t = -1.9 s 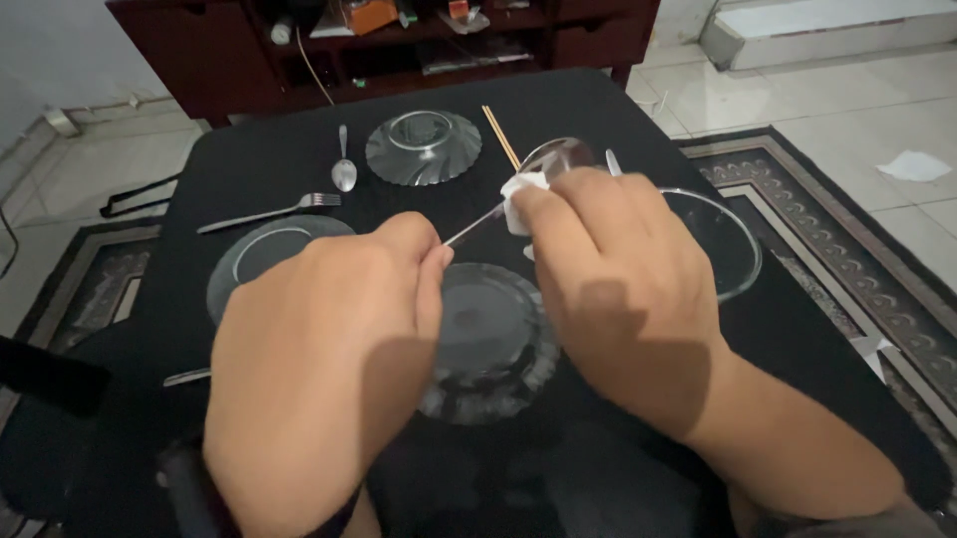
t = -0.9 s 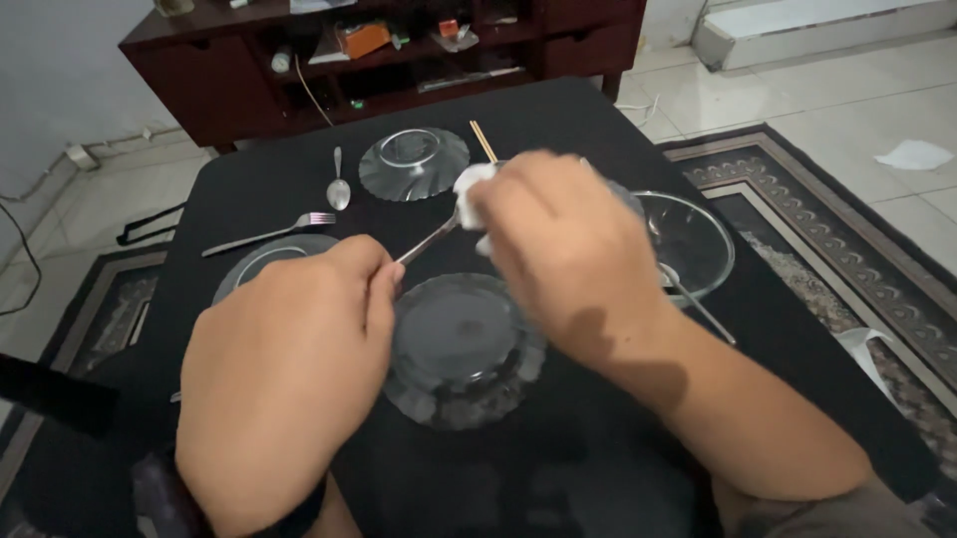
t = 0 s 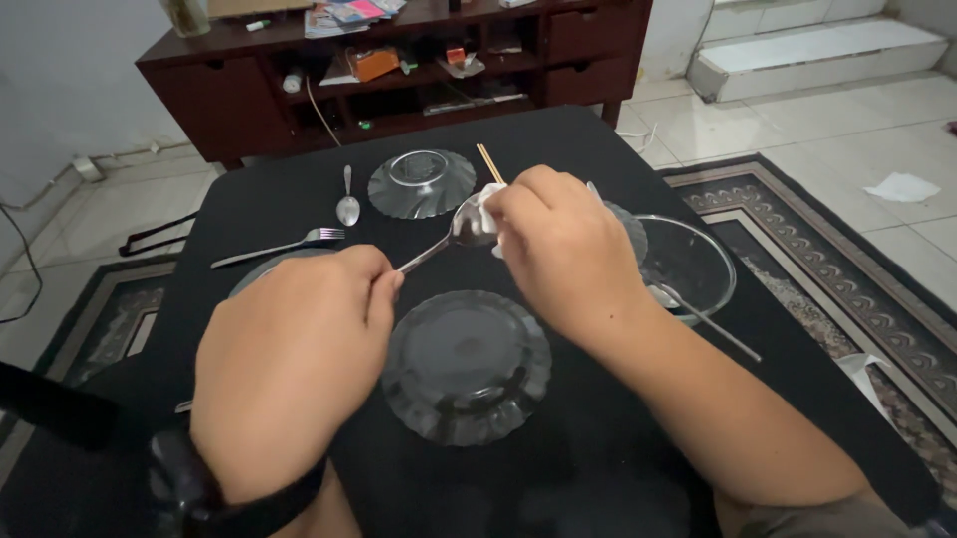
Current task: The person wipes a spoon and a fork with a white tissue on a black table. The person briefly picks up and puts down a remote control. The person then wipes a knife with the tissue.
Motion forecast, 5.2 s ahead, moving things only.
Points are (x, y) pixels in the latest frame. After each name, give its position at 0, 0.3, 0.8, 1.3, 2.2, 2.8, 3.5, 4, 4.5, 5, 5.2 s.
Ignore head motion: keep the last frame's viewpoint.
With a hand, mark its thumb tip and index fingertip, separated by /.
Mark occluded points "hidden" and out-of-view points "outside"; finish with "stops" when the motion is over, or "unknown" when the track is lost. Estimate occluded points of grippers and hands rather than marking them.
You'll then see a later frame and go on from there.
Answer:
metal spoon: (423, 257) (426, 252) (420, 251) (421, 255) (408, 355) (405, 354) stops
white tissue: (492, 209) (488, 210) (503, 193) (486, 207) (426, 284) (426, 269) (423, 280) (413, 289) (401, 305) (400, 292) (404, 287)
left hand: (385, 276)/(376, 314) (387, 272)/(374, 311) (384, 270)/(371, 305) (389, 270)/(382, 304) (401, 389)/(407, 408) (396, 393)/(410, 402) (388, 389)/(390, 405) (390, 398)/(404, 400) stops
right hand: (507, 215)/(499, 213) (502, 211)/(498, 210) (515, 208)/(515, 199) (508, 214)/(492, 208) (440, 291)/(433, 282) (440, 274)/(430, 267) (441, 287)/(429, 280) (430, 294)/(417, 287) (421, 316)/(400, 304) (427, 299)/(401, 293) (437, 297)/(404, 288)

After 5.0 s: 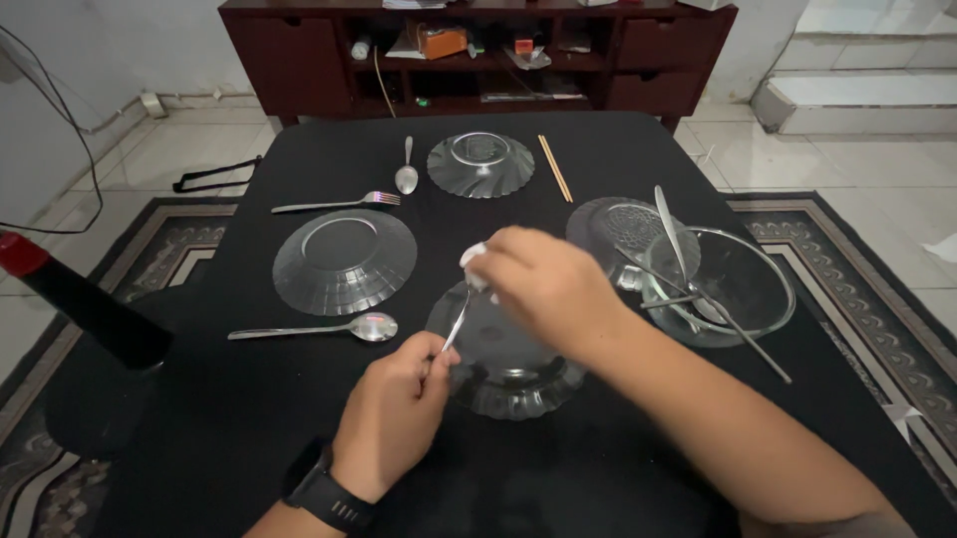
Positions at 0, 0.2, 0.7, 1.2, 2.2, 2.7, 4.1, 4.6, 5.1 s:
metal spoon: (456, 324) (459, 325) (450, 313) (475, 326) (474, 328) (475, 325) (464, 329) (465, 329) (469, 314)
white tissue: (476, 265) (474, 262) (493, 243) (483, 251) (472, 279) (482, 273) hidden (491, 254) (519, 263)
left hand: (440, 365)/(452, 366) (444, 363)/(455, 369) (428, 345)/(439, 353) (454, 361)/(451, 374) (455, 359)/(452, 372) (456, 360)/(451, 367) (447, 358)/(444, 364) stops
right hand: (498, 276)/(477, 266) (504, 276)/(475, 263) (513, 251)/(492, 244) (483, 261)/(479, 256) (485, 260)/(478, 275) (498, 264)/(476, 263) (482, 303)/(446, 288) (486, 304)/(447, 290) (530, 223)/(507, 218)

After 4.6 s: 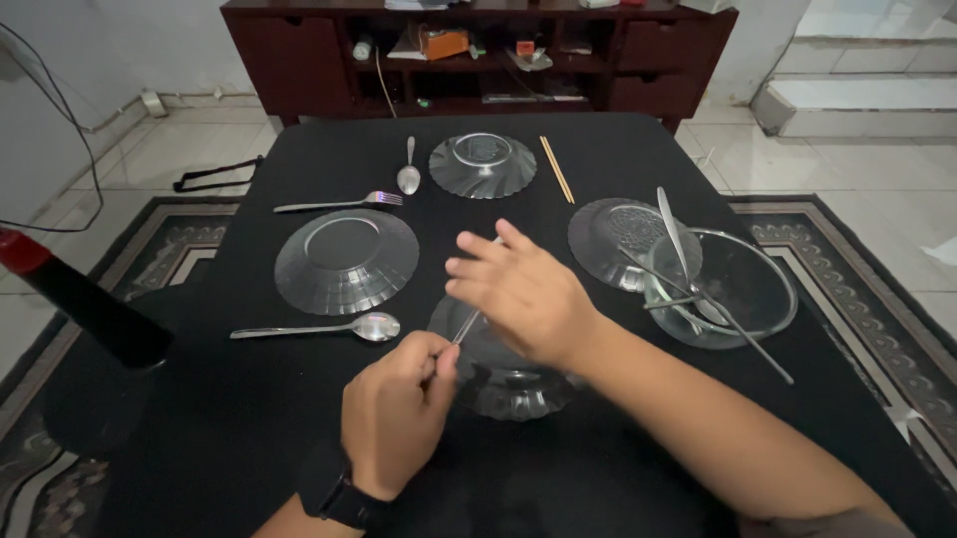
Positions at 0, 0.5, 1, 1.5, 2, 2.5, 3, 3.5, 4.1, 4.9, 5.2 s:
white tissue: (493, 251) (521, 260) (515, 253) (520, 275) (499, 288) (516, 271) (507, 273) (513, 252) (537, 258) (535, 265) (485, 302)
right hand: (488, 301)/(450, 287) (533, 220)/(510, 215) (491, 298)/(461, 285) (533, 231)/(510, 222) (508, 263)/(478, 257) (533, 241)/(505, 236) (519, 247)/(488, 235) (491, 328)/(454, 307) (547, 214)/(531, 202) (553, 215)/(541, 209) (492, 278)/(463, 272)

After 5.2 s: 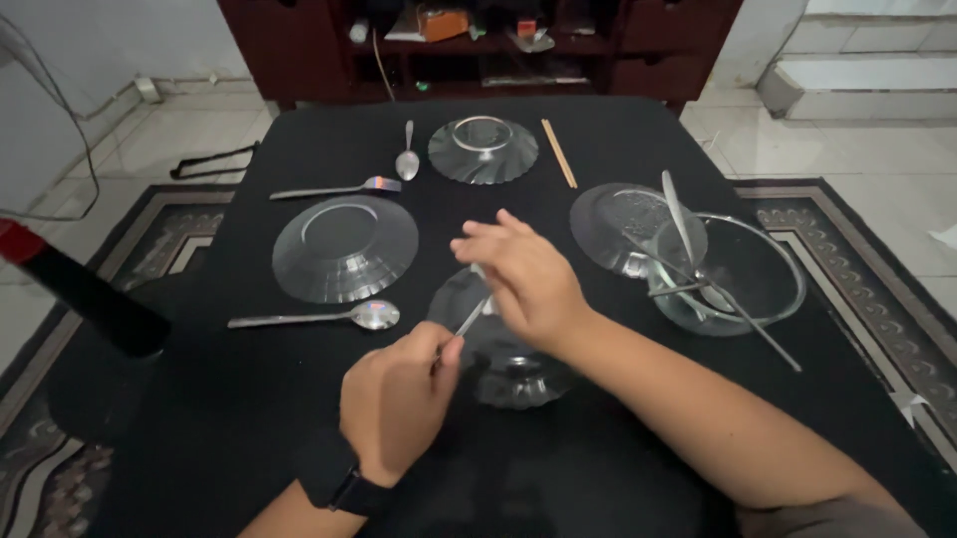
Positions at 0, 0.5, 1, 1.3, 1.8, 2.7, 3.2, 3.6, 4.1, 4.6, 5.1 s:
metal spoon: (470, 320) (473, 325) (473, 321) (472, 310) (464, 306) (467, 339) (503, 363) (507, 392) (444, 301) (424, 289) (445, 275)
white tissue: (484, 290) (492, 311) (509, 267) (493, 291) (519, 255) (493, 329) (494, 353) (510, 383) (498, 320) (488, 262) (441, 307)
left hand: (453, 344)/(444, 357) (459, 347)/(443, 356) (453, 347)/(444, 364) (449, 343)/(444, 356) (444, 340)/(438, 354) (469, 339)/(473, 358) (406, 310)/(398, 274) (453, 402)/(445, 424) (398, 346)/(403, 353) (374, 331)/(387, 351) (438, 335)/(424, 341)
right hand: (492, 265)/(461, 259) (495, 291)/(462, 273) (517, 222)/(498, 220) (502, 269)/(468, 262) (536, 218)/(510, 211) (442, 304)/(435, 302) (475, 359)/(466, 361) (510, 405)/(484, 405) (471, 291)/(468, 294) (515, 271)/(480, 246) (449, 305)/(439, 273)

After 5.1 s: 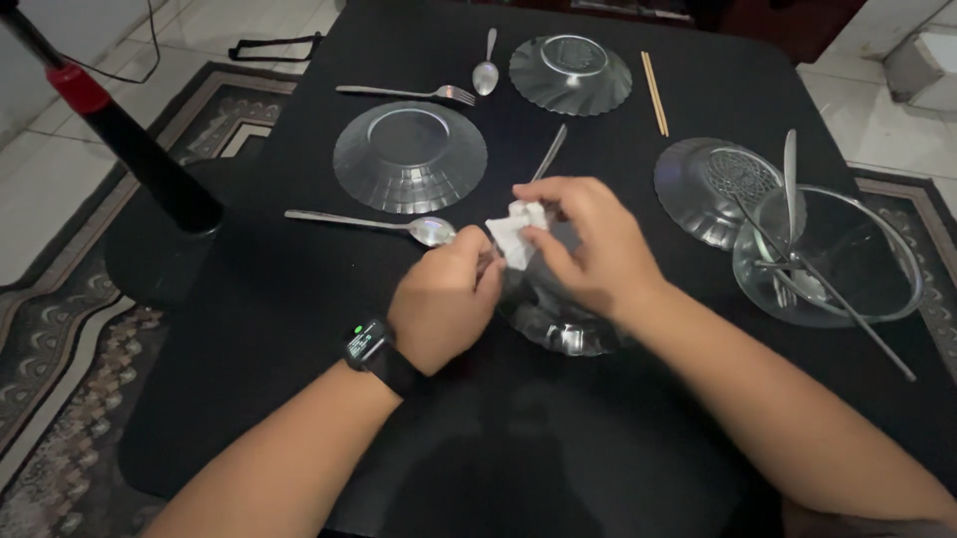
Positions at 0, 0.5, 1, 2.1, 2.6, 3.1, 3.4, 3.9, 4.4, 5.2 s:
metal spoon: (522, 200) (538, 235) (548, 214) (539, 225) (546, 224) (554, 212) (550, 227) (558, 211) (546, 216) (555, 217)
white tissue: (517, 232) (607, 170) (542, 230) (604, 175) (606, 175) (533, 254) (610, 178) (544, 238) (578, 202) (530, 258)
left hand: (503, 261)/(486, 265) (520, 278)/(517, 299) (519, 269)/(518, 292) (512, 277)/(513, 299) (514, 278)/(508, 301) (514, 285)/(508, 297) (515, 284)/(511, 306) (516, 279)/(510, 300) (513, 273)/(506, 297) (516, 280)/(523, 293)
right hand: (526, 231)/(522, 194) (608, 155)/(615, 129) (546, 230)/(532, 207) (613, 158)/(617, 144) (612, 160)/(615, 150) (542, 260)/(534, 242) (618, 168)/(621, 156) (551, 239)/(546, 225) (594, 197)/(592, 194) (536, 258)/(527, 244)

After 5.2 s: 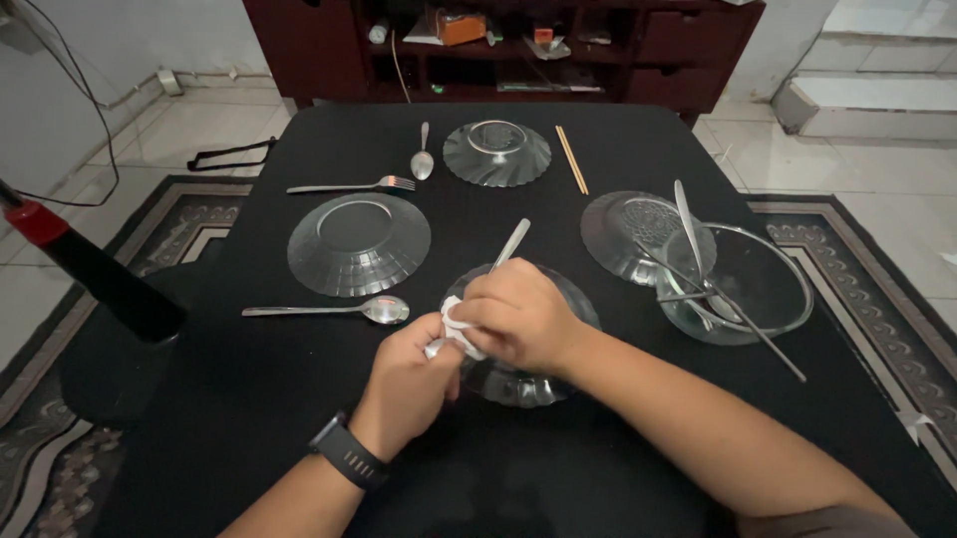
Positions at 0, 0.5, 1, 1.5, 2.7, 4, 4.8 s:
white tissue: (459, 326) (549, 221) (498, 265) (463, 327) (529, 236) (510, 257) (493, 271)
left hand: (456, 346)/(463, 358) (455, 348)/(453, 366) (457, 342)/(454, 365) (446, 341)/(446, 357) (447, 335)/(443, 355) (452, 340)/(450, 360) (452, 339)/(450, 361)
right hand: (464, 325)/(454, 313) (556, 212)/(556, 206) (505, 256)/(499, 249) (465, 321)/(458, 310) (540, 229)/(539, 215) (511, 249)/(504, 233) (503, 271)/(490, 248)

